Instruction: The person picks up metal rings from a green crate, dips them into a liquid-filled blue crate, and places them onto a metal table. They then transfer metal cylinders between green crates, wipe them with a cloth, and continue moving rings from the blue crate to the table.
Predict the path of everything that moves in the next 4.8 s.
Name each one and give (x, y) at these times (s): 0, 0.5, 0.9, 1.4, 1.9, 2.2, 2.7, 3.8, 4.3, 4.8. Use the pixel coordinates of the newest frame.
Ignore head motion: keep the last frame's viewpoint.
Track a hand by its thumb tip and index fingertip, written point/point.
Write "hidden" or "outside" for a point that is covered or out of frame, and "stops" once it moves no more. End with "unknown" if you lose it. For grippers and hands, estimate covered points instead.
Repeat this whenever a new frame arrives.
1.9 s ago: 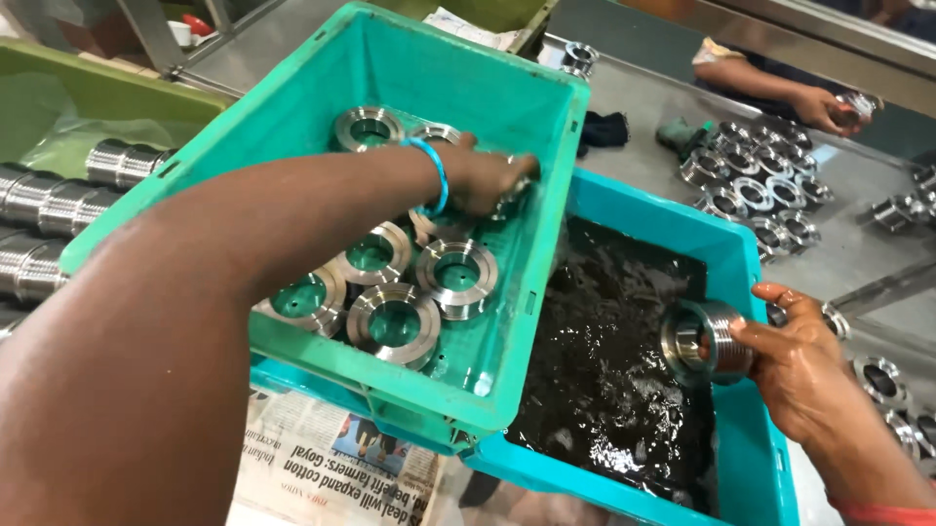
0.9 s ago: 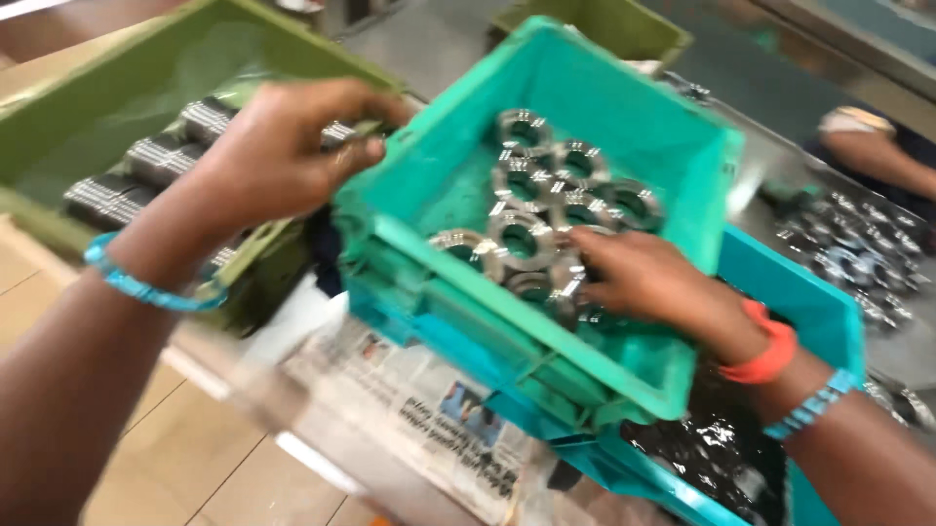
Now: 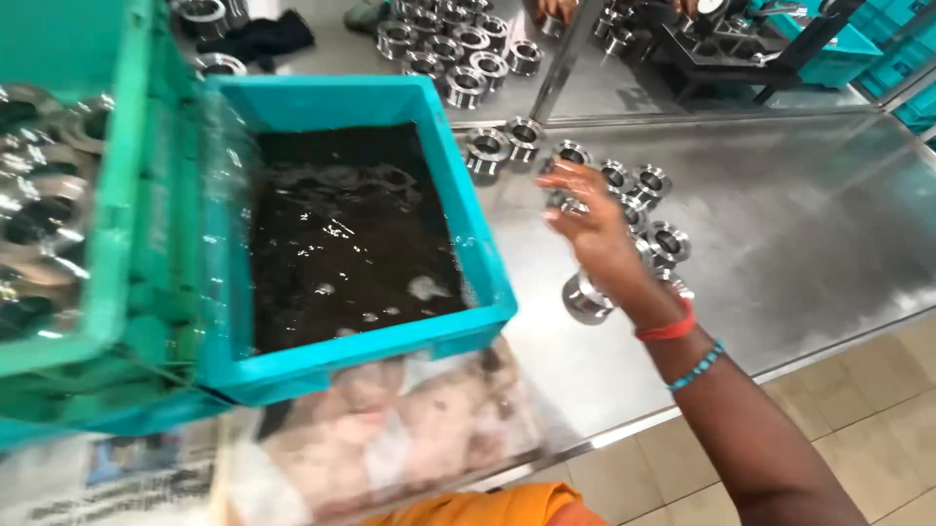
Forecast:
threaded steel ring: (588, 298) (655, 317) (658, 306) (488, 231) (345, 310) (389, 325) stops
threaded steel ring: (434, 315) (632, 297) (641, 297) (395, 282) (340, 316) (312, 333) (335, 340) stops
threaded steel ring: hidden (630, 276) (630, 276) (630, 276) (630, 276) (630, 276) (630, 276) (502, 235) (372, 253) (293, 264)
threaded steel ring: (671, 289) (671, 289) (671, 289) (671, 289) (671, 289) (671, 289) (671, 289) (590, 234) (423, 302) (458, 310)
right hand: (541, 219)/(536, 188) (650, 339)/(653, 322) (655, 327)/(658, 317) (507, 250)/(498, 242) (375, 328)/(349, 311) (385, 297)/(383, 288) (632, 260)/(630, 242) (593, 257)/(588, 238) (448, 311)/(440, 300) (494, 258)/(489, 251)

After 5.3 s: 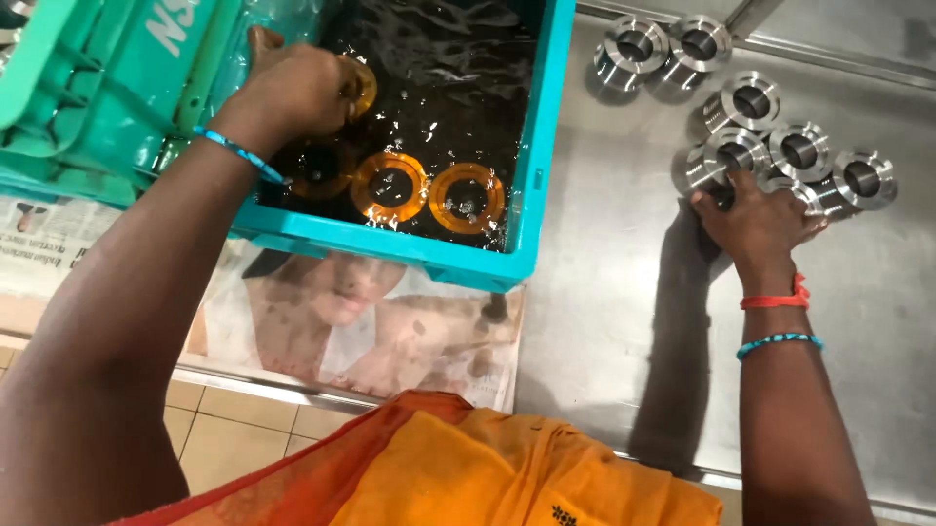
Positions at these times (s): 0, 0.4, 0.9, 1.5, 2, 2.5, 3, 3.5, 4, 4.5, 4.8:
threaded steel ring: (727, 161) (711, 121) (396, 4) (410, 105) stops
threaded steel ring: (790, 202) (701, 204) (475, 69) (492, 125) stops
threaded steel ring: (632, 51) (632, 51) (632, 51) (632, 51) (639, 60) (634, 67) outside (369, 32) (346, 29) stops
threaded steel ring: (696, 50) (696, 50) (696, 50) (696, 50) (700, 60) (705, 71) outside (507, 14) (412, 32) stops
threaded steel ring: (799, 152) (799, 152) (799, 152) (799, 152) (799, 152) (799, 152) (799, 152) (799, 152) (799, 152) (799, 152) (812, 137)
left hand: (338, 113)/(339, 96) (356, 135)/(351, 110) (350, 134)/(352, 106) (361, 134)/(369, 110) (366, 133)/(368, 108) (365, 135)/(367, 113) (391, 158)/(399, 117) (382, 162)/(387, 134) (373, 130)/(375, 103) (369, 110)/(366, 102) (375, 100)/(371, 94)
right hand: (687, 206)/(726, 164) (729, 134)/(718, 130) (410, 26)/(427, 14) (442, 29)/(437, 22) (653, 64)/(667, 12) (625, 108)/(647, 78) outside (362, 52)/(372, 10) (481, 33)/outside (718, 138)/(769, 90) (720, 133)/(757, 105)

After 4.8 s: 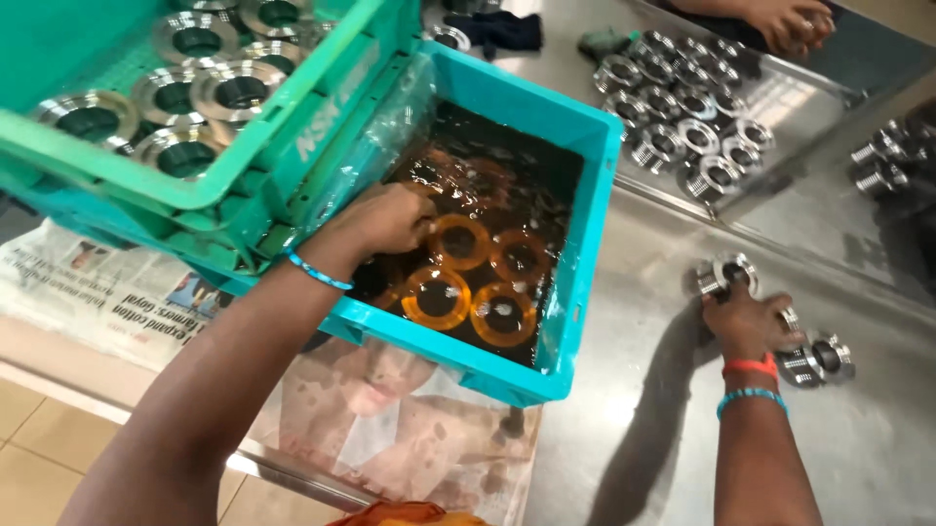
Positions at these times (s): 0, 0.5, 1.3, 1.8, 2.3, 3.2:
threaded steel ring: (727, 279) (707, 293) (433, 129) hidden hidden hidden
threaded steel ring: (782, 319) (765, 333) (496, 168) hidden hidden hidden
threaded steel ring: (820, 359) (820, 359) (820, 359) (820, 359) (820, 359) (657, 180)
left hand: (433, 228)/(429, 222) (431, 228)/(427, 217) (459, 230)/(443, 215) (456, 247)/(447, 224) (416, 253)/(429, 216) (404, 253)/(407, 230)
right hand: (704, 296)/(734, 278) (697, 306)/(721, 295) (457, 139)/(480, 121) (461, 128)/(465, 120) (738, 264)/(742, 246) (658, 188)/(706, 136)

